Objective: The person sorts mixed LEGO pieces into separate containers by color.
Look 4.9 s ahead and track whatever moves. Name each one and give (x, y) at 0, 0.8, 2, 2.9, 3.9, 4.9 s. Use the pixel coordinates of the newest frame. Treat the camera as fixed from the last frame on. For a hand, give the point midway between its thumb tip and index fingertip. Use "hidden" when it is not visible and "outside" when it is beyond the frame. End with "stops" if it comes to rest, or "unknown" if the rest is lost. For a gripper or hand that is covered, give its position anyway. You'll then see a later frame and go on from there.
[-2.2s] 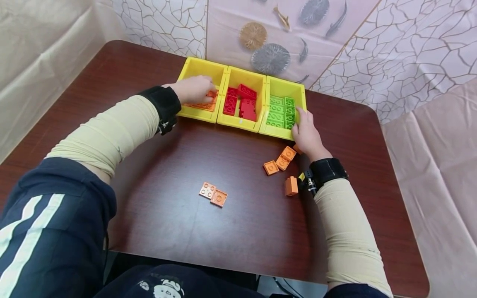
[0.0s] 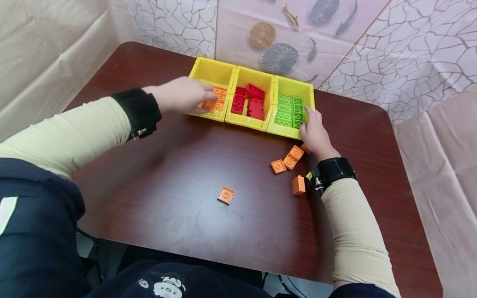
orange square brick: (208, 104) (210, 91) hidden hidden hidden hidden
orange square brick: (226, 195) (226, 195) (227, 201) (213, 113) (225, 87) (222, 90)
left hand: (215, 112) (218, 95) (233, 199) (219, 119) (228, 90) (199, 80)

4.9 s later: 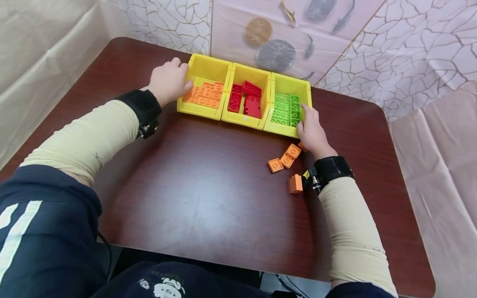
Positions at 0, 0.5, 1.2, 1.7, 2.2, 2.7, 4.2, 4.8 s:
orange square brick: (275, 166) (275, 166) (275, 166) (276, 167) (247, 147) (215, 91) (206, 87) (208, 85)
left hand: (194, 77) (187, 89) stops
right hand: (306, 112) (305, 112) (296, 129) (275, 169) (244, 149) (212, 94) (212, 92) (245, 113)

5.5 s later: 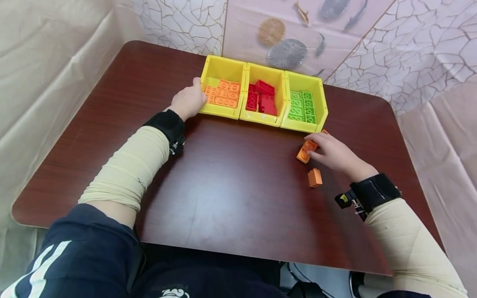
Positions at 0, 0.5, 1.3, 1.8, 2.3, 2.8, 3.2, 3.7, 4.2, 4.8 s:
orange square brick: (310, 147) (308, 146) (295, 144) (266, 121) (227, 90) (224, 91) (226, 92) hidden hidden hidden
right hand: (311, 146) (309, 145) (296, 145) (268, 123) (232, 92) (232, 92) (234, 96) (285, 101) (329, 134) (329, 139)

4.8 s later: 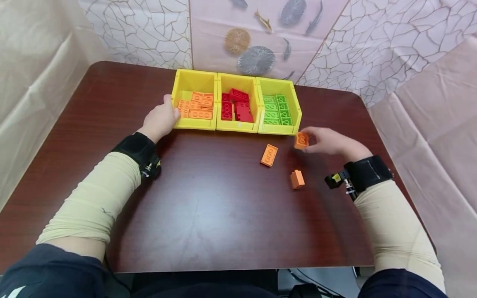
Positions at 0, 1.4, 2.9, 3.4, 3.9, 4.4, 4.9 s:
orange square brick: (301, 141) (206, 107) stops
orange square brick: (297, 179) (297, 179) (297, 179) (297, 177) (280, 158) (212, 113) (197, 104)
right hand: (302, 140) (212, 108) (295, 162) (300, 177) (281, 159) (214, 115) (197, 105)

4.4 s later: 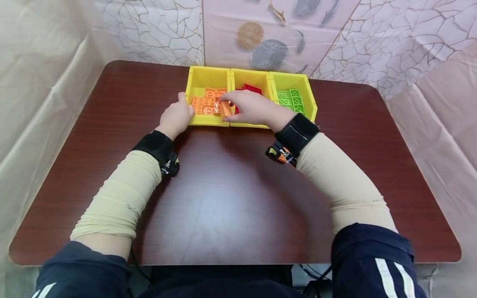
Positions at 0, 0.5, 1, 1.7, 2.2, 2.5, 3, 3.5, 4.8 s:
orange rectangular brick: (285, 155) (285, 155) (285, 155) (285, 155) (285, 155) (285, 155) (286, 150) (285, 152) (203, 100)
orange square brick: (225, 110) (209, 101) (207, 99) (207, 101) (207, 101) (207, 101) (207, 101) (207, 101) hidden
right hand: (228, 112) (211, 102) (212, 99) (218, 100) (256, 112) (276, 127) (283, 148) (281, 151) (202, 98)

